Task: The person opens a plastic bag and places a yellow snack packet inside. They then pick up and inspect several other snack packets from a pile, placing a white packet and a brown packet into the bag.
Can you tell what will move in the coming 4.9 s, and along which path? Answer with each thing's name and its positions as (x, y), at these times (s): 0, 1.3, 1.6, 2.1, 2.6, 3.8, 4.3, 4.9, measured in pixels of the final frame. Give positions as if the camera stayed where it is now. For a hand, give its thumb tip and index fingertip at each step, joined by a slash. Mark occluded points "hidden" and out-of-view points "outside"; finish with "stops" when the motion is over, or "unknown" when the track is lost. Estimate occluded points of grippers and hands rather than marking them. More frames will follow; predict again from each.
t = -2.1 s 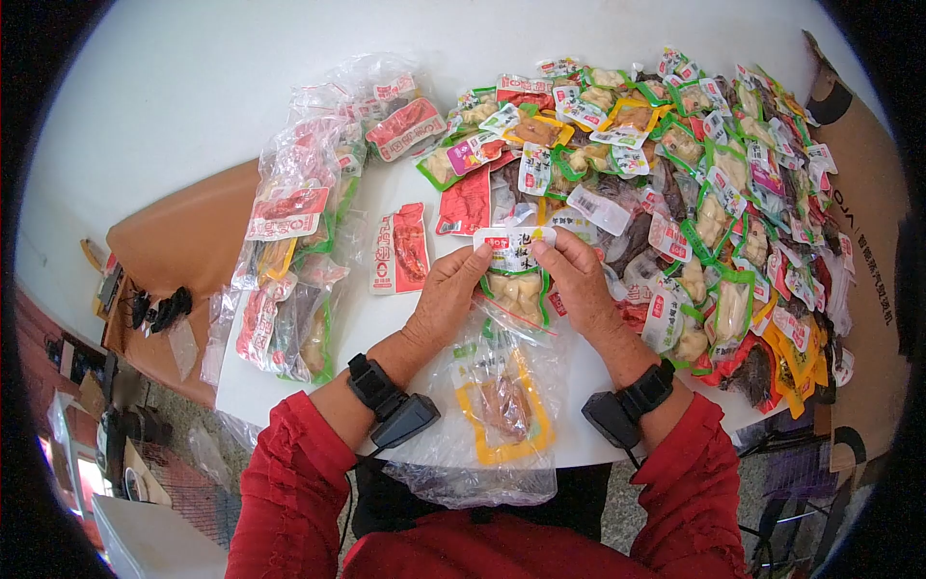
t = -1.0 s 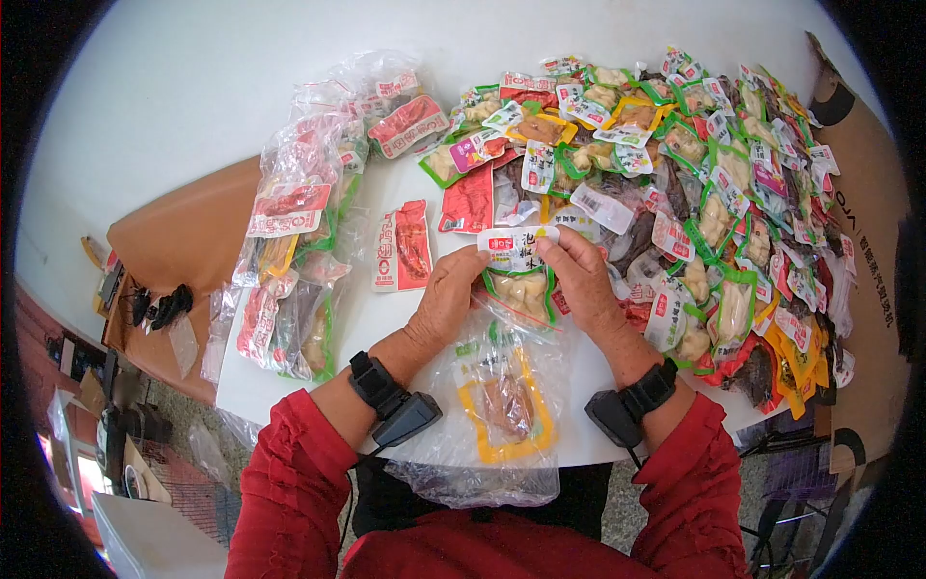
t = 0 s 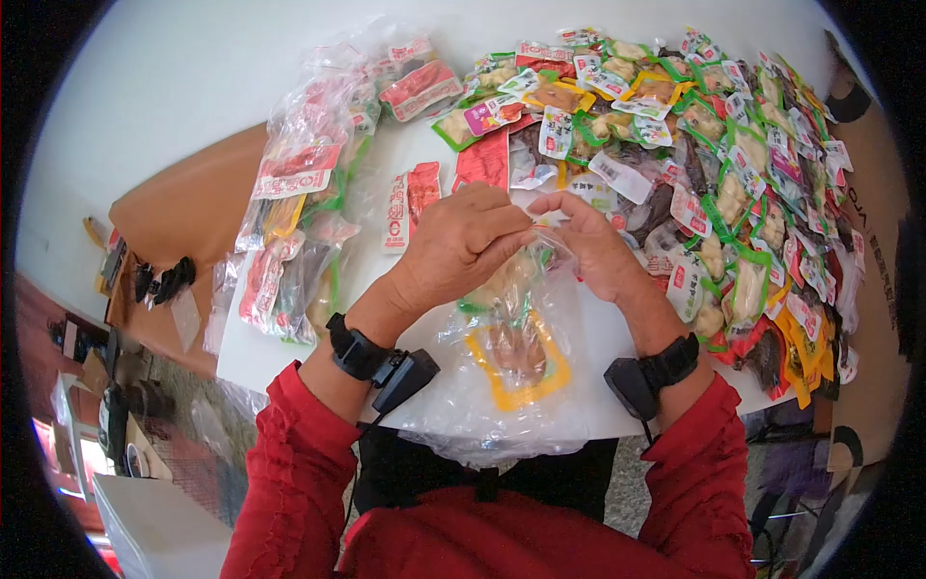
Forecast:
clear plastic zip bag: (496, 347) (507, 342) (515, 334) (515, 346) (514, 350) (495, 350) (499, 363) (496, 365)
small green-edged white snack packet: (502, 278) (465, 374) stops
large green-edged white snack packet: (463, 126) (463, 126) (463, 126) (451, 126) (440, 136) (554, 203) (506, 219) (516, 226)
left hand: (521, 236)/(520, 228) (510, 226)/(513, 223) (514, 234)/(512, 232) (513, 246)/(511, 246) (518, 244)/(517, 244) (496, 198)/(526, 201) (492, 201)/(507, 196) (479, 197)/(507, 205)
right hand: (546, 230)/(536, 208) (522, 268)/(509, 269) (508, 183)/(506, 170) (434, 139)/(448, 112) (422, 152)/(426, 106) (565, 143)/(557, 136) (521, 202)/(517, 190) (550, 190)/(530, 199)

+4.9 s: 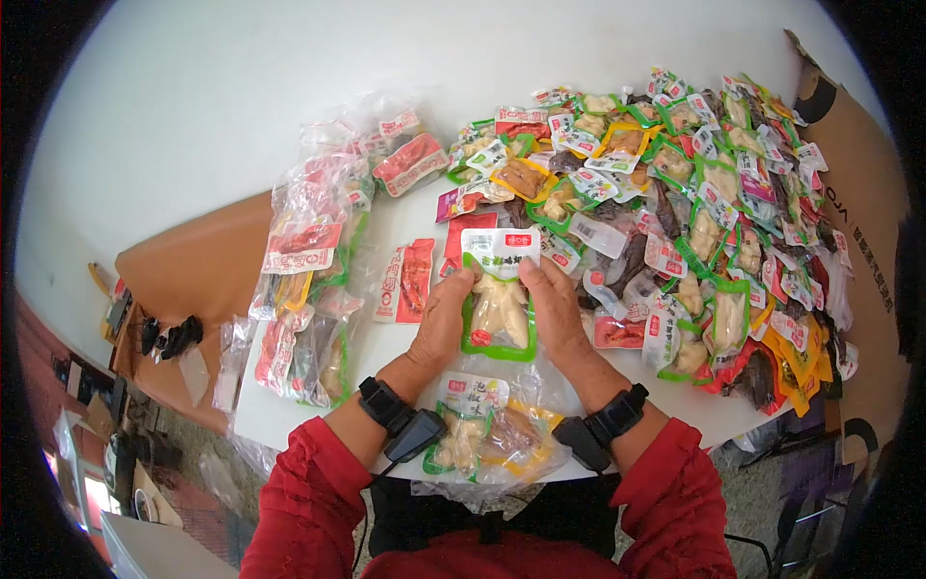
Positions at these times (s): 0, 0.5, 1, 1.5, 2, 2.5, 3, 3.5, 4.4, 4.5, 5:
large green-edged white snack packet: (501, 294) (497, 299) (491, 308) (492, 307) (494, 306) (507, 294) (489, 306) (523, 288) (507, 311) (507, 310) (517, 298)
left hand: (466, 271)/(491, 275) (482, 279)/(498, 276) (478, 276)/(492, 276) (460, 272)/(484, 278) (459, 272)/(482, 281) (483, 273)/(504, 279) (489, 279)/(505, 309) (518, 324)/(527, 312) (508, 300)/(516, 289) (507, 299)/(514, 286) (510, 315)/(516, 283)
right hand: (526, 260)/(511, 269) (521, 265)/(503, 271) (515, 271)/(498, 276) (515, 270)/(501, 279) (517, 268)/(499, 273) (541, 255)/(520, 262) (518, 272)/(494, 257) (553, 243)/(542, 233) (541, 254)/(526, 259) (549, 249)/(533, 255) (542, 253)/(536, 258)

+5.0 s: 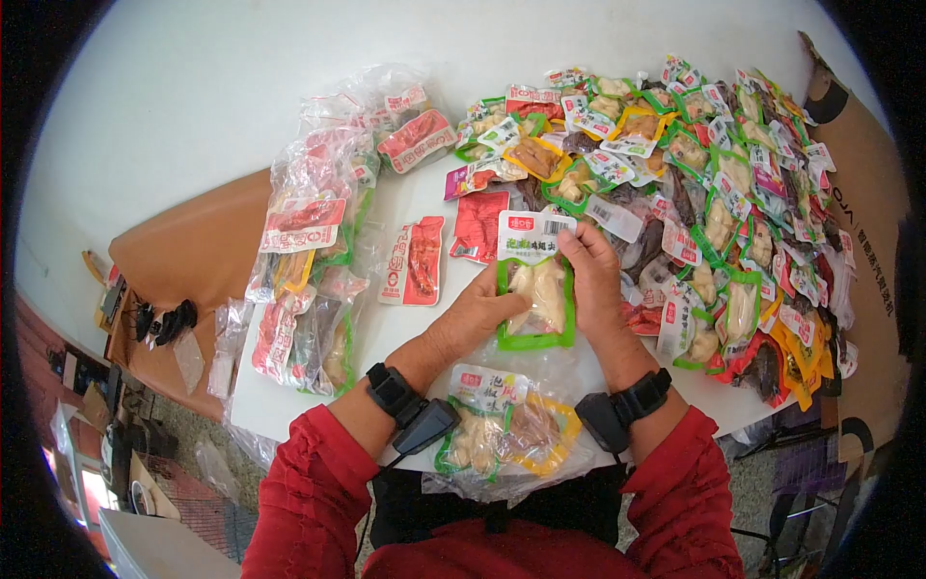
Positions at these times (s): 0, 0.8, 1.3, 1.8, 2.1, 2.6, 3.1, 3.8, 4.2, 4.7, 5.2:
clear plastic zip bag: (509, 413) (509, 413) (509, 413) (509, 413) (509, 413) (509, 413) (509, 413) (518, 390) (512, 383) (499, 385) (488, 371)
large green-edged white snack packet: (535, 281) (551, 260) (553, 263) (564, 254) (565, 252) (565, 252) (564, 252) (555, 242) (517, 318) (535, 413) (535, 413)
left hand: (529, 298)/(533, 265) (538, 298)/(544, 277) (539, 298)/(548, 276) (541, 302)/(549, 292) (537, 295)/(547, 290) (537, 295)/(548, 289) (539, 294)/(548, 290) (528, 305)/(527, 290) (519, 281)/(508, 278) (516, 272)/(507, 278) (499, 261)/(493, 276)
right hand: (562, 234)/(556, 239) (582, 223)/(574, 228) (570, 230)/(559, 221) (588, 219)/(579, 215) (597, 215)/(582, 214) (603, 213)/(581, 213) (604, 212)/(581, 213) (587, 219)/(578, 205) (542, 267)/(525, 247) (541, 291)/(534, 316) (543, 266)/(526, 290)

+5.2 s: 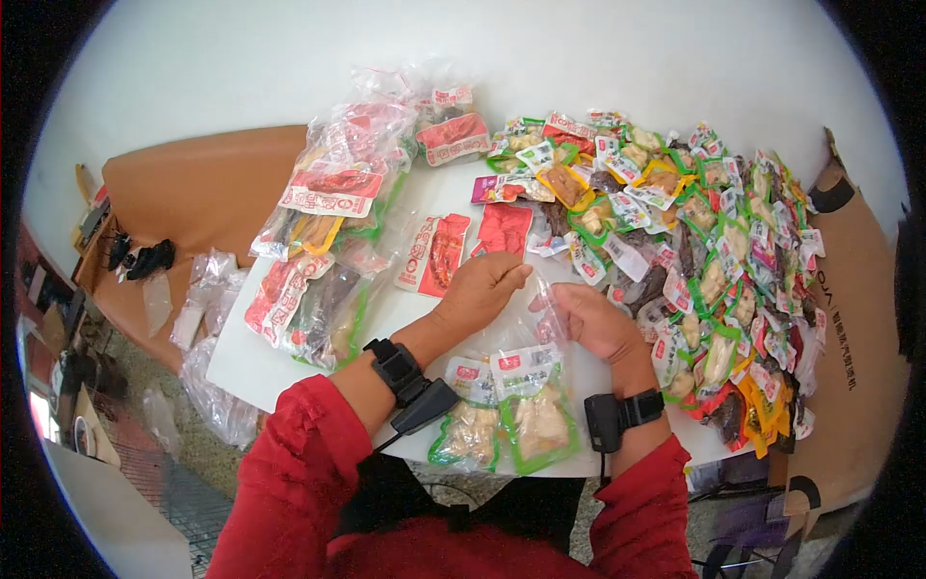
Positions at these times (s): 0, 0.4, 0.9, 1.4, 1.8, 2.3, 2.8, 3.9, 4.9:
clear plastic zip bag: (514, 369) (514, 374) (513, 369) (513, 373) (512, 377) (509, 377) (508, 379) (509, 386) (505, 397)
dark brown duck leg packet: (548, 227) (548, 227) (548, 227) (554, 211) (528, 246) (515, 260) (527, 252) (539, 285) (545, 293)
left hand: (528, 271)/(516, 284) (528, 282)/(517, 282) (527, 285)/(521, 283) (545, 292)/(539, 289) (510, 236)/(529, 259) (512, 254)/(522, 258) (506, 240)/(528, 253) (528, 262)/(537, 263) (528, 279)/(530, 284)
right hand: (565, 284)/(542, 303) (555, 292)/(534, 307) (562, 247)/(554, 232) (614, 210)/(611, 204) (599, 272)/(593, 273) (552, 291)/(539, 290) (568, 284)/(550, 289) (560, 292)/(544, 283) (559, 290)/(557, 278)

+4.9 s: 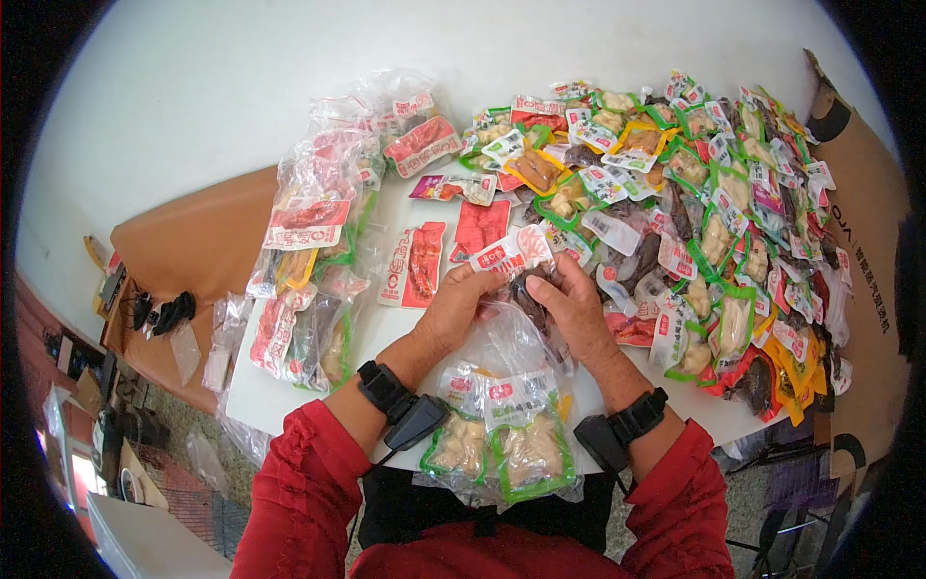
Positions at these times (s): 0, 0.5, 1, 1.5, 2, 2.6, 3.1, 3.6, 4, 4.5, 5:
right hand: (532, 281)/(531, 269) (536, 278)/(532, 269) (538, 277)/(533, 257) (538, 277)/(533, 258) (539, 277)/(533, 259) (539, 278)/(535, 263) (541, 272)/(533, 262) (562, 258)/(548, 273) stops

